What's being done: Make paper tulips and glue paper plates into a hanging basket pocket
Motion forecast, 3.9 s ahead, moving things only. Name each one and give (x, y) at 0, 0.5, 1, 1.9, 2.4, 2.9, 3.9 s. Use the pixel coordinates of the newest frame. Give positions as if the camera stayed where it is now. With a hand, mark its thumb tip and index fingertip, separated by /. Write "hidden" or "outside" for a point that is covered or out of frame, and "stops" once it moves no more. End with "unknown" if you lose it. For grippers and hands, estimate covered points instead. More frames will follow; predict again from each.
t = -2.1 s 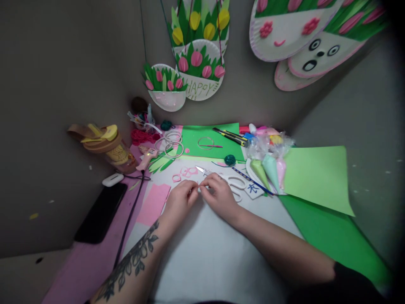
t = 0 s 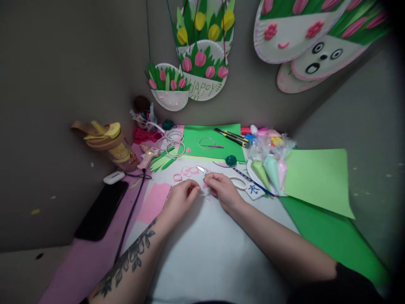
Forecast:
small pink paper petal: (202, 185) (202, 184) (202, 184) (200, 183) (204, 182) (199, 185) (195, 197)
left hand: (198, 189)/(200, 192) (199, 189)/(199, 193) (199, 187)/(198, 193) (198, 186)/(197, 191) (194, 185)/(194, 189) (198, 190)/(198, 195) (189, 198)/(193, 199)
right hand: (205, 180)/(207, 184) (205, 179)/(207, 182) (204, 184)/(205, 187) (203, 183)/(204, 187) (205, 183)/(206, 186) (202, 185)/(203, 188) (199, 195)/(197, 199)

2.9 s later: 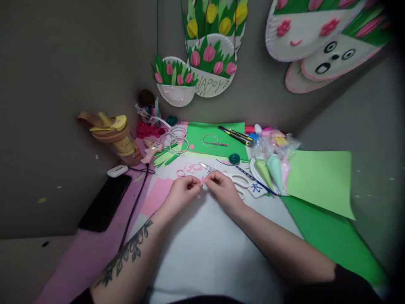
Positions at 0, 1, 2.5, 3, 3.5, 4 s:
small pink paper petal: (203, 181) (198, 193) stops
left hand: (202, 186)/(202, 190) (192, 193)/(196, 195) stops
right hand: (206, 181)/(206, 184) (202, 191)/(200, 195) (203, 191)/(203, 195) (203, 191)/(202, 195) (203, 190)/(202, 195) (204, 188)/(200, 189)

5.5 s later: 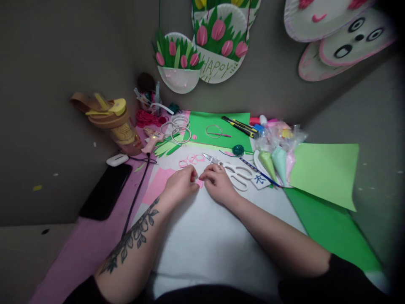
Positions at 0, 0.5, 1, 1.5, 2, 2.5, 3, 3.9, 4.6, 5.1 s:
small pink paper petal: (201, 182) (201, 183) (201, 184) (201, 184) (201, 183) (200, 183) (202, 180) (206, 175) (206, 169) (208, 169)
left hand: (194, 185)/(196, 179) (196, 185)/(200, 182) (196, 185)/(199, 183) (197, 185)/(202, 184) (197, 184)/(203, 182) (192, 183)/(197, 181) (203, 180)/(199, 184) (206, 176)/(202, 180) (208, 172)/(207, 177) (206, 173)/(206, 177)
right hand: (208, 180)/(199, 180) (208, 178)/(200, 180) (208, 178)/(199, 181) (208, 179)/(199, 181) (209, 176)/(201, 178) (204, 182)/(201, 178) (206, 177)/(205, 175) (210, 170)/(209, 176) (206, 170)/(207, 172) (207, 169)/(209, 172)

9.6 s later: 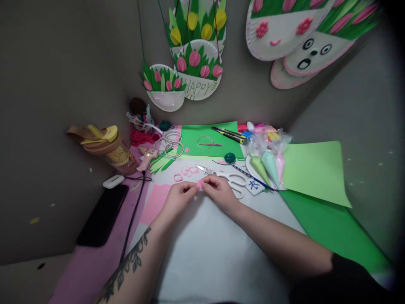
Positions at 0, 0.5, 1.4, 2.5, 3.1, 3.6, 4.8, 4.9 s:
small pink paper petal: (200, 184) (200, 184) (200, 186) (198, 183) (197, 182) (199, 186) (181, 177) (181, 177)
left hand: (201, 185)/(201, 192) (200, 185)/(201, 190) (200, 185)/(200, 188) (195, 185)/(196, 189) (196, 186)/(196, 190) (200, 185)/(198, 190) (186, 177)/(185, 178) (185, 178)/(184, 180)
right hand: (201, 184)/(200, 186) (202, 184)/(202, 185) (201, 185)/(203, 188) (201, 183)/(202, 185) (203, 182)/(203, 186) (201, 186)/(202, 190) (232, 187)/(233, 184) (229, 185)/(232, 184)

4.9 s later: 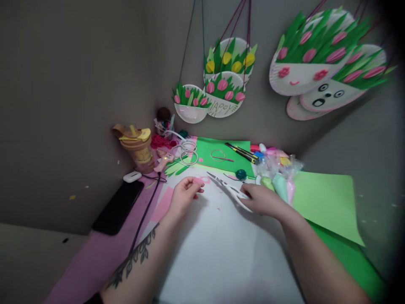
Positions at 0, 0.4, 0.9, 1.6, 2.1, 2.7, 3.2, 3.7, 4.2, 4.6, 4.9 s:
white-handled scissors: (231, 191) (213, 198) (208, 202) (210, 202) (210, 202) (212, 201) stops
left hand: (203, 183)/(201, 185) (196, 178)/(197, 184) (196, 180)/(196, 189) (196, 180)/(198, 191) (196, 181)/(196, 191) (198, 182)/(197, 193) (199, 181)/(195, 193) (199, 183)/(196, 193) (200, 184)/(196, 193) (199, 182)/(197, 192) (201, 182)/(199, 191)
right hand: (240, 199)/(242, 199) (213, 219)/(212, 211) (208, 222)/(209, 216) (210, 221)/(211, 215) (213, 223)/(212, 217) (217, 224)/(215, 216) (220, 223)/(219, 215) stops

